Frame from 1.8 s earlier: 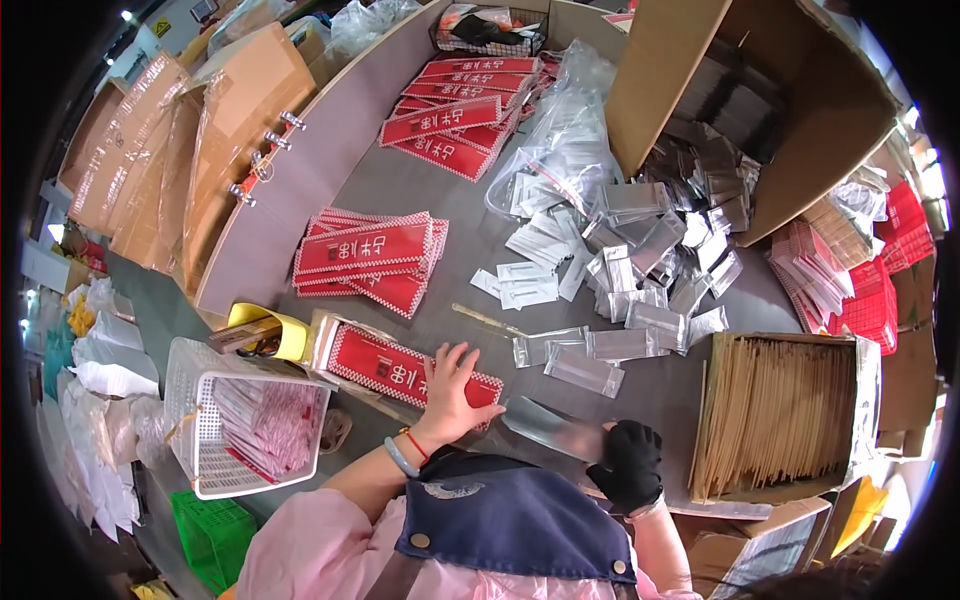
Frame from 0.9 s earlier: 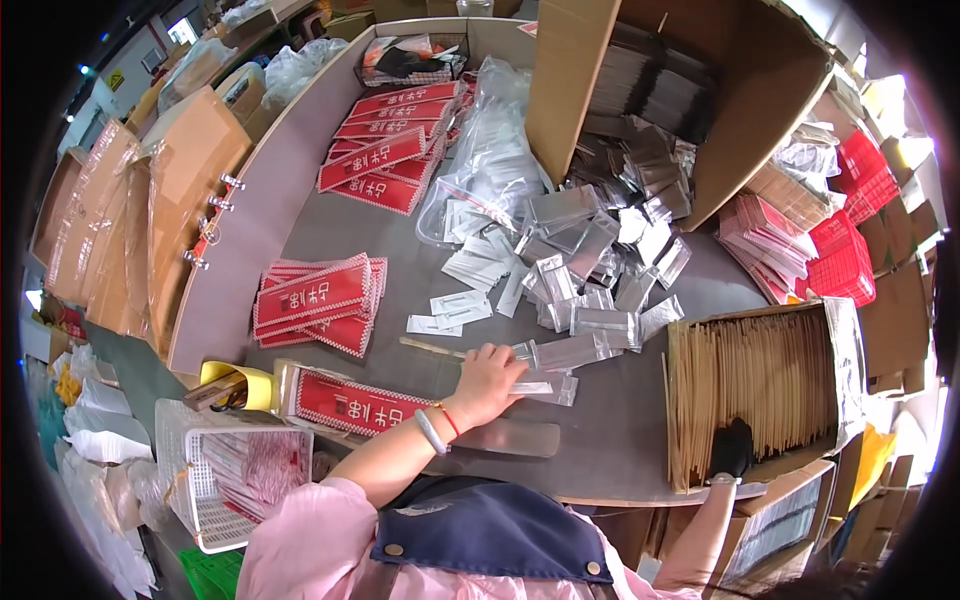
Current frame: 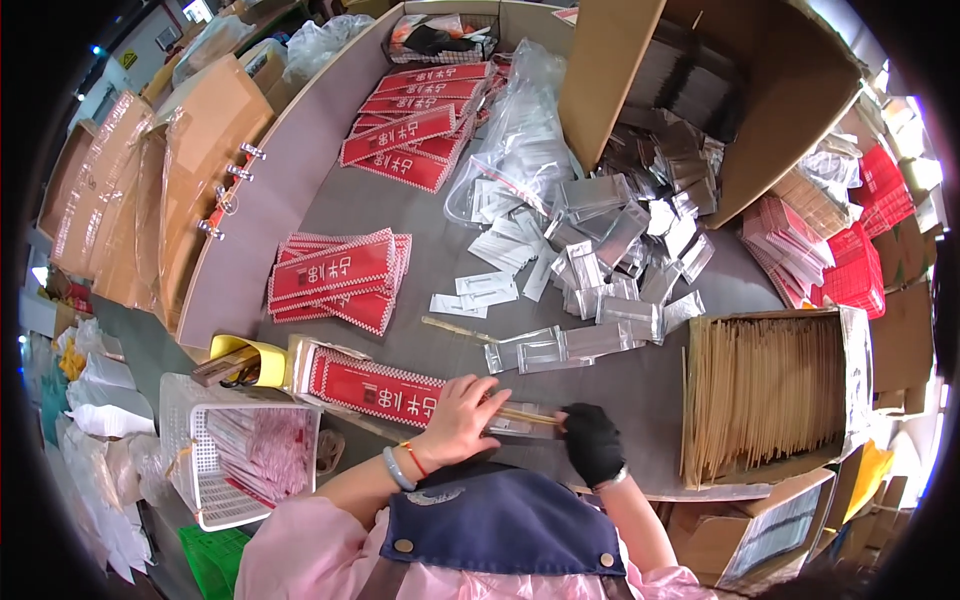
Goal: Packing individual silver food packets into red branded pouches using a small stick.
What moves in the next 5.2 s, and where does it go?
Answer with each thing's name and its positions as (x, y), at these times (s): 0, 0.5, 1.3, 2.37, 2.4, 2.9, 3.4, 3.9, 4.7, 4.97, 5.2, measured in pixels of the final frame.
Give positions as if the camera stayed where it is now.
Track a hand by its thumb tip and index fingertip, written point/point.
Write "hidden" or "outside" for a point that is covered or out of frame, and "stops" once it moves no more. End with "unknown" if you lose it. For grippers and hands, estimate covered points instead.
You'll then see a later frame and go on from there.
flat metal guide strip: (518, 424) (518, 424) (518, 424) (518, 424) (518, 424) (518, 424) (518, 424) (518, 424) (580, 415) (562, 426) (553, 431)
red branded pouch: (402, 397) (410, 400) (407, 402) (421, 409) (420, 409) (414, 405) (406, 406) (406, 410) (329, 258) (334, 241) (334, 241)
single wooden stick: hidden hidden hidden hidden hidden (650, 410) (556, 430) (520, 419) hidden hidden hidden
left hand: (493, 441)/(503, 396) (494, 433)/(516, 391) (482, 441)/(506, 401) (478, 437)/(503, 407) (478, 438)/(503, 408) (480, 444)/(507, 405) (481, 440)/(497, 397) (490, 443)/(503, 402) (431, 336)/(434, 310) (472, 414)/(441, 360) (473, 417)/(441, 365)
right hand: (564, 430)/(560, 420) (521, 428)/(534, 403) (609, 450)/(611, 445) (654, 466)/(675, 460) (653, 466)/(674, 460) (659, 464)/(663, 465) (620, 459)/(609, 444) (547, 427)/(549, 419) (582, 441)/(604, 403) (560, 451)/(577, 411) (551, 457)/(563, 415)

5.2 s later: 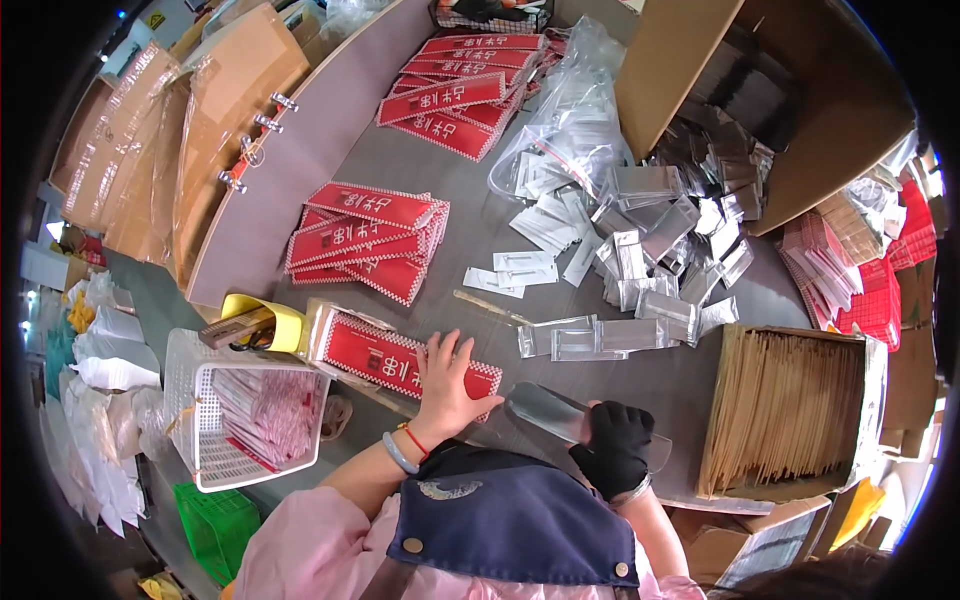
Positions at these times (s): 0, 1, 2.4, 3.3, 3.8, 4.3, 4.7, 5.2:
flat metal guide strip: (581, 424) (523, 408) (523, 408) (608, 397) (573, 425) (527, 409) stops
red branded pouch: (406, 367) (409, 366) (411, 367) (399, 280) (356, 239) stops
silver packet: hidden hidden (588, 345) (588, 345) (588, 345) (588, 345) (591, 349) (568, 415)
small white sachet: (522, 261) (522, 271) (538, 407) hidden hidden hidden hidden hidden
small white sachet: (528, 274) (528, 274) (528, 274) (528, 274) (528, 274) (530, 279) (582, 348) (557, 409)
left hand: (496, 400)/(470, 343) (513, 273)/(508, 269) (484, 424)/(503, 379) (483, 345)/(490, 339) (496, 398)/(470, 337) (516, 293)/(510, 282) (569, 354)/(574, 334) (536, 405)/(537, 393)
right hand: (572, 450)/(590, 408) (742, 441)/(756, 438) (688, 443)/(684, 434) (591, 425)/(617, 392) (559, 449)/(581, 408) (692, 417)/(707, 410) (741, 444)/(748, 443) (700, 436)/(702, 428)

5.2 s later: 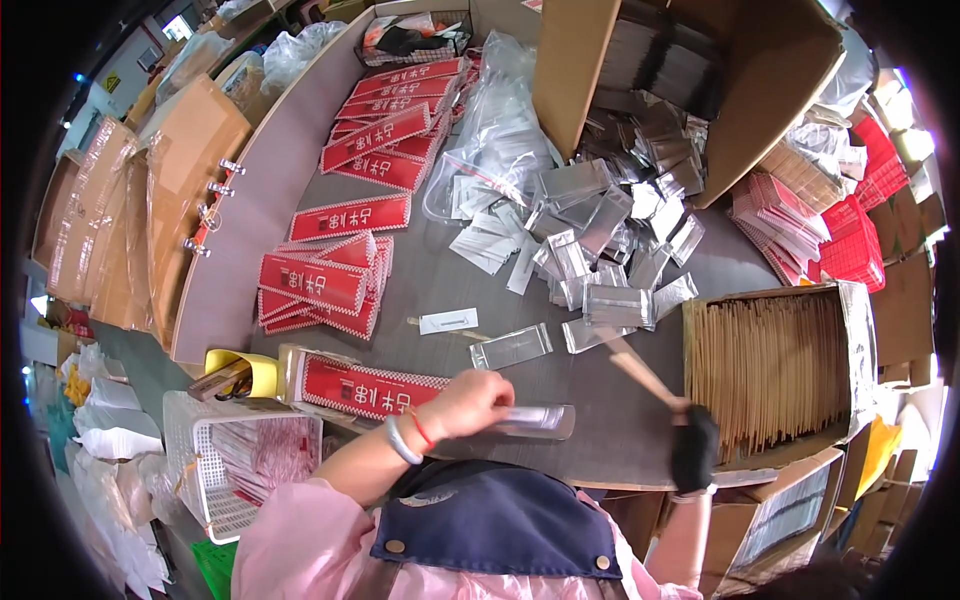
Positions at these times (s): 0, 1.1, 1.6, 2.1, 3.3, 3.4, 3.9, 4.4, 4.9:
flat metal guide strip: (502, 423) (570, 394) (534, 420) (495, 413) (495, 413) (495, 413) (516, 408) (549, 411) (496, 407)
red branded pouch: (375, 394) (337, 287) (316, 261) (316, 261) (316, 261) (316, 261) (316, 261) hidden hidden
red branded pouch: hidden (384, 398) (379, 398) (380, 399) (384, 398) (401, 402) (402, 401) (313, 267) (313, 267)
silver packet: (510, 348) (510, 348) (510, 348) (510, 348) (510, 348) (512, 415) hidden hidden hidden
small white sachet: (449, 321) (449, 321) (449, 321) (450, 323) (502, 421) (508, 419) hidden hidden hidden
pair of wooden chopsticks: (641, 371) hidden hidden hidden (533, 413) (514, 405) hidden hidden hidden
left hand: (503, 414)/(501, 402) (413, 341)/(415, 331) (467, 413)/(430, 357) (447, 330)/(439, 320) (476, 436)/(482, 393) (490, 437)/(496, 392) (487, 417)/(498, 409) (469, 411)/(436, 357) (493, 369)/(481, 315)
right hand: (677, 417)/(677, 408) (564, 425)/(587, 387) (538, 445)/(552, 404) (697, 397)/(711, 388) (555, 424)/(550, 413) (551, 418)/(550, 411) (528, 428)/(543, 388) (549, 435)/(571, 398) (500, 422)/(517, 377)

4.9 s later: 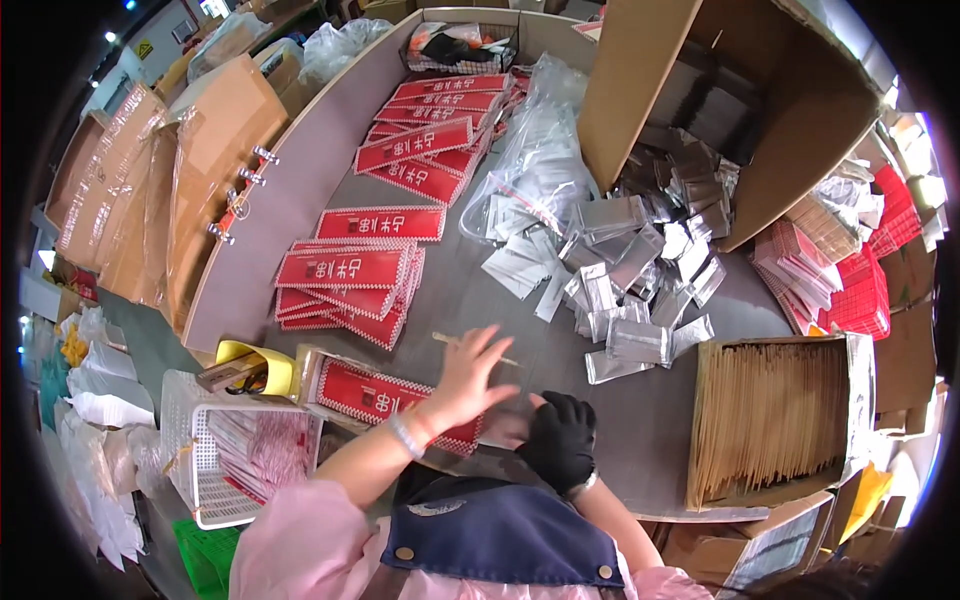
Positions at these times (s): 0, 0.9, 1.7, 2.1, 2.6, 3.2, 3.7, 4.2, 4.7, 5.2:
flat metal guide strip: (513, 430) (523, 435) (523, 435) (523, 435) (523, 435) (575, 419) (563, 445) (525, 438) stops
red branded pouch: (393, 403) (393, 403) (393, 403) (396, 405) (412, 414) (375, 345) (332, 270) stops
silver packet: hidden hidden (584, 367) (535, 437) (531, 434) hidden hidden hidden hidden hidden
silver packet: hidden hidden hidden hidden hidden hidden hidden hidden (575, 367) (532, 437)
small white sachet: hidden hidden (577, 365) (529, 433) (523, 436) hidden hidden hidden hidden hidden
small white sachet: hidden hidden hidden hidden hidden hidden (499, 369) (502, 363) (573, 360) (523, 431)
pair of wooden chopsticks: hidden hidden hidden (704, 394) (543, 426) hidden hidden hidden hidden hidden
left hand: (509, 390)/(503, 336) (499, 343)/(493, 337) (565, 377)/(574, 353) (515, 443)/(520, 421) (499, 453)/(511, 410) (464, 392)/(466, 392) (481, 430)/(450, 372) (492, 378)/(488, 362) (565, 368)/(569, 346) (503, 443)/(510, 418)
right hand: (511, 443)/(534, 400) (589, 367)/(612, 339) (729, 448)/(734, 447) (720, 444)/(721, 437) (578, 438)/(578, 431) (564, 451)/(593, 414) (553, 467)/(576, 431) (631, 427)/(644, 413) (727, 444)/(736, 442) (644, 443)/(642, 427)

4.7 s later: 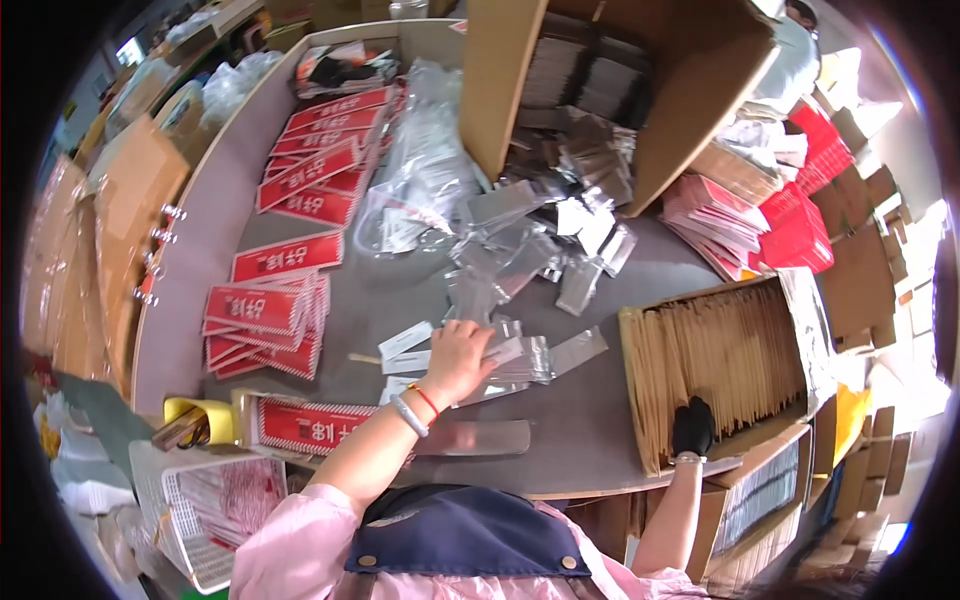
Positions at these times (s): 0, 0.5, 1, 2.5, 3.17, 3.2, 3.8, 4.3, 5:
flat metal guide strip: (462, 438) (462, 438) (462, 438) (462, 438) (462, 438) (462, 438) (462, 438) (469, 438) (503, 440)
red branded pouch: (330, 429) (335, 429) (359, 433) (248, 319) (248, 319) (248, 319) (248, 319) (248, 319) hidden
red branded pouch: hidden hidden hidden (330, 432) (330, 432) (330, 432) (337, 430) (357, 435) (247, 317)
silver packet: (502, 360) (473, 436) (476, 437) hidden hidden hidden hidden hidden hidden
silver packet: hidden hidden hidden (489, 336) (488, 326) (486, 327) (462, 437) hidden hidden
small white sachet: (499, 352) (463, 432) hidden hidden hidden hidden hidden hidden hidden
small white sachet: (405, 339) (405, 339) (405, 339) (415, 337) (470, 327) (464, 324) (455, 441) hidden hidden
pair of wooden chopsticks: hidden (539, 394) (478, 430) hidden hidden hidden hidden hidden hidden
left hand: (493, 362)/(492, 340) (447, 447)/(447, 421) (448, 455)/(452, 416) (414, 362)/(399, 334) (456, 341)/(458, 331) (453, 343)/(452, 333) (435, 459)/(435, 417) (451, 449)/(458, 436) (431, 435)/(389, 381)
right hand: (683, 406)/(692, 402) (589, 421)/(583, 406) (505, 436)/(508, 427) (523, 427)/(536, 398) (692, 408)/(700, 406) (697, 407)/(703, 406) (526, 444)/(519, 430) (470, 459)/(479, 417) (502, 464)/(513, 424)

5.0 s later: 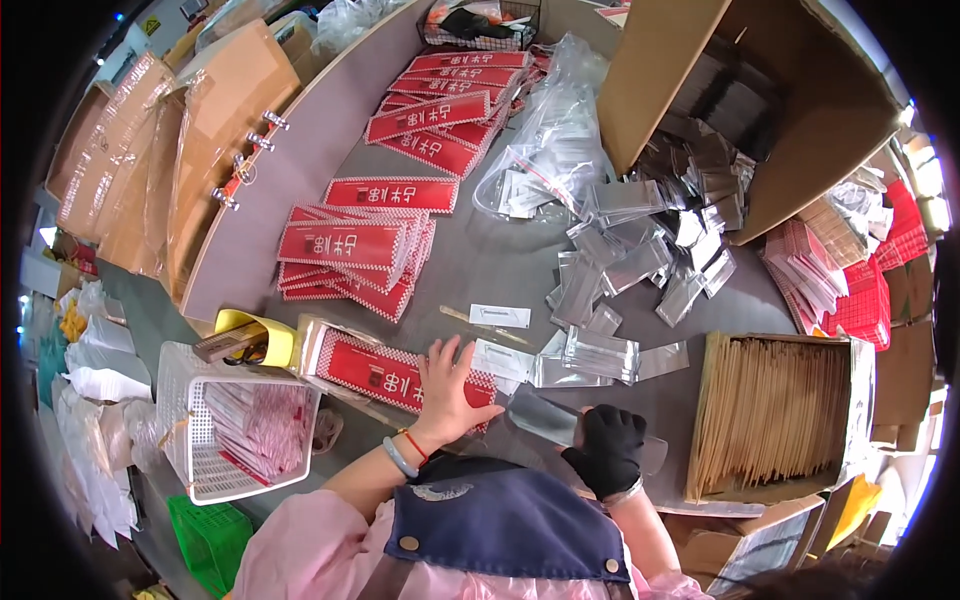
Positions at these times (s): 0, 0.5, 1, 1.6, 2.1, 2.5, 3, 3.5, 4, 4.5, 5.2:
flat metal guide strip: (578, 430) (533, 423) (533, 423) (533, 423) (533, 423) (546, 423) (580, 426) (522, 418) (536, 425) stops
red branded pouch: (403, 381) (399, 381) (399, 381) (400, 384) (420, 394) (408, 383) (338, 242) stops
silver packet: hidden hidden (596, 352) (552, 425) (534, 422) hidden hidden hidden hidden hidden hidden
silver packet: hidden hidden hidden hidden hidden hidden hidden hidden (598, 359) (571, 418) (549, 423)
small white sachet: (499, 315) (503, 318) (598, 339) (538, 419) (530, 425) hidden hidden hidden hidden hidden hidden
small white sachet: hidden hidden hidden (504, 355) (504, 355) (504, 355) (504, 355) (509, 360) (595, 345) (566, 410) (539, 420)
pair of wooden chopsticks: hidden hidden hidden (700, 389) (554, 419) hidden hidden hidden hidden hidden hidden
left hand: (496, 408)/(471, 345) (490, 334)/(488, 307) (584, 348)/(584, 332) (520, 433)/(528, 402) (507, 436)/(522, 395) (500, 420)/(508, 416) (493, 404)/(465, 345) (495, 379)/(494, 345) (581, 360)/(581, 342) (550, 417)/(549, 400) (490, 418)/(496, 386)
right hand: (561, 453)/(583, 417) (583, 424)/(608, 392) (727, 443)/(734, 440) (722, 441)/(725, 432) (582, 431)/(584, 424) (547, 449)/(566, 407) (568, 449)/(589, 414) (540, 431)/(560, 395) (727, 450)/(735, 446) (726, 444)/(734, 441) (728, 441)/(738, 436)

